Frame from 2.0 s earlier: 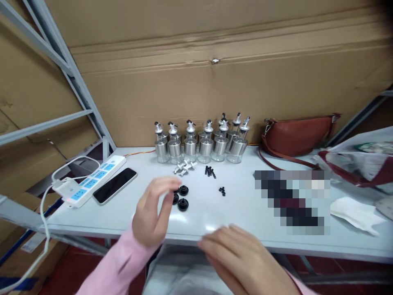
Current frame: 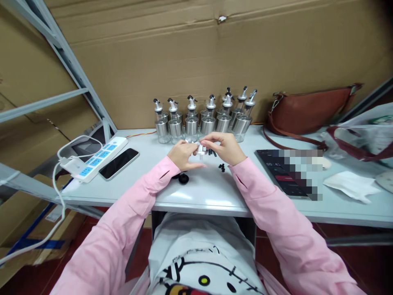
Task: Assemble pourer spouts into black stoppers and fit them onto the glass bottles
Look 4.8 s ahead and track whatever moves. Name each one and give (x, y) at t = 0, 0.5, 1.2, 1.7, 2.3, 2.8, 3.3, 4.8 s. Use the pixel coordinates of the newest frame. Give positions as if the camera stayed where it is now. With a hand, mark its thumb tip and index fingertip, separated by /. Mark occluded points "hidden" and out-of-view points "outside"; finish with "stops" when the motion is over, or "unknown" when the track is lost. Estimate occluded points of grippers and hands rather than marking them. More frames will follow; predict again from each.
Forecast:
small black spout cap: (220, 166) (220, 166) (220, 166) (221, 166) (210, 147) (207, 145) (207, 147) (206, 142)
left hand: (206, 165)/(196, 156) (207, 163)/(193, 159) (206, 165)/(191, 161) (206, 165)/(191, 161) (207, 165)/(192, 161) (207, 166)/(193, 161) (207, 165)/(193, 161) (201, 159)/(198, 153)
right hand: (201, 142)/(200, 144) (200, 143)/(200, 146) (218, 165)/(221, 164) (219, 164)/(221, 164) (208, 144)/(212, 145) (205, 142)/(207, 141) (204, 144)/(206, 144) (205, 136)/(199, 136)

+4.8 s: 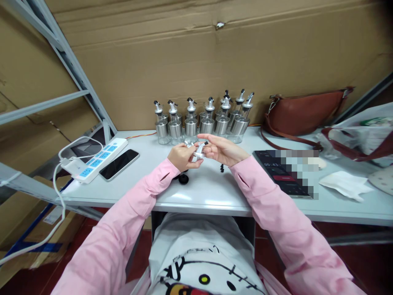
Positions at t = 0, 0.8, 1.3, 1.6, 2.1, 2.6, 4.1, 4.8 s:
silver pourer spout: (199, 152) (199, 152) (201, 140) (205, 138) (203, 147) (205, 146) (206, 136) (198, 132)
round black stopper: hidden hidden (184, 168) (184, 167) (198, 152) (198, 149) (199, 143) (195, 140)
small black spout cap: (206, 143) (205, 143) hidden hidden hidden hidden (215, 130) hidden
left hand: (200, 159)/(197, 153) (200, 158)/(197, 153) (197, 161)/(191, 157) (184, 167)/(187, 164) (196, 153)/(194, 150) (197, 152)/(199, 149) (194, 149)/(194, 151) (192, 145)/(190, 147)
right hand: (205, 137)/(199, 137) (204, 141)/(202, 136) (201, 139)/(203, 145) (204, 138)/(205, 142) (203, 144)/(205, 146) (202, 143)/(204, 145) (207, 132)/(210, 135) (197, 146)/(197, 137)

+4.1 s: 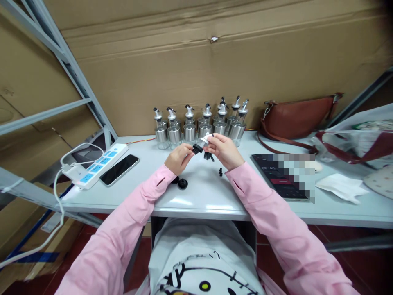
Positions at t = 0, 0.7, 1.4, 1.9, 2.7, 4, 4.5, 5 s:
silver pourer spout: (203, 141) (196, 138) (193, 139) (193, 142) (193, 145) (194, 149) stops
left hand: (193, 154)/(193, 156) (190, 150)/(189, 152) (190, 155)/(190, 144) (191, 157)/(191, 144) (191, 160)/(191, 153) (192, 162)/(190, 159) stops
right hand: (205, 138)/(208, 140) (195, 151)/(195, 142) (194, 154)/(194, 146) (196, 157)/(194, 147) (197, 158)/(193, 147) (198, 161)/(197, 153) stops

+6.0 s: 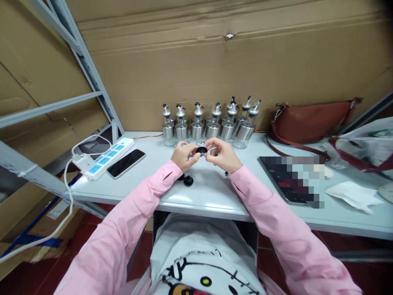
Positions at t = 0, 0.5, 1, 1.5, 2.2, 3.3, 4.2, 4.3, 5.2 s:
left hand: (201, 155)/(197, 155) (201, 156)/(200, 151) (198, 153)/(199, 151) (201, 157)/(198, 155) (199, 158)/(197, 158) (199, 154)/(197, 153) (200, 146)/(198, 152) (202, 145)/(196, 154) (202, 142)/(194, 152)

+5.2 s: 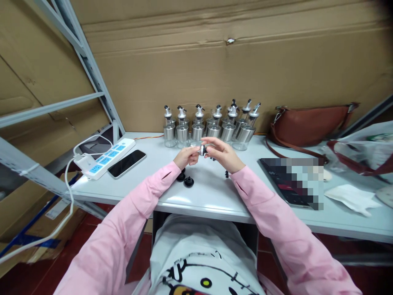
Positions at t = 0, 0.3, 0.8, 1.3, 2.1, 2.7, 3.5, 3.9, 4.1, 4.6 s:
thin black spout lever: hidden hidden hidden hidden hidden (219, 159) (219, 157) (221, 158) (220, 147) (210, 142)
left hand: (203, 144)/(195, 153) (203, 148)/(200, 148) (201, 149)/(200, 150) (201, 149)/(201, 151) (205, 156)/(203, 151) (204, 156)/(202, 155) (203, 158)/(200, 153) (201, 157)/(199, 138) stops
right hand: (206, 150)/(203, 143) (206, 150)/(206, 146) (204, 151)/(202, 149) (203, 151)/(202, 153) (207, 150)/(201, 149) (210, 151)/(208, 150) (222, 159)/(222, 158) (224, 161)/(224, 160) (222, 151)/(222, 153) (210, 143)/(215, 144)

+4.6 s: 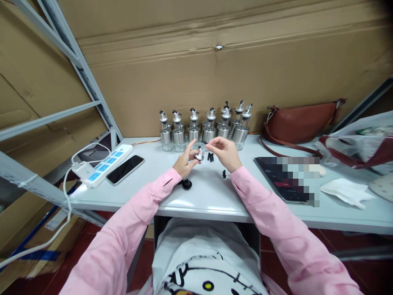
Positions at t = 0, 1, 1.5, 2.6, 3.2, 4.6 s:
small black spout cap: (200, 147) (201, 148) (202, 147) (194, 142) stops
left hand: (199, 161)/(196, 139) (199, 161)/(201, 142) (200, 161)/(203, 145) (197, 155)/(194, 140) stops
right hand: (205, 145)/(210, 146) (206, 148)/(207, 149) (205, 148)/(206, 149) (198, 157)/(196, 142) (198, 155)/(199, 146) (198, 155)/(200, 147)

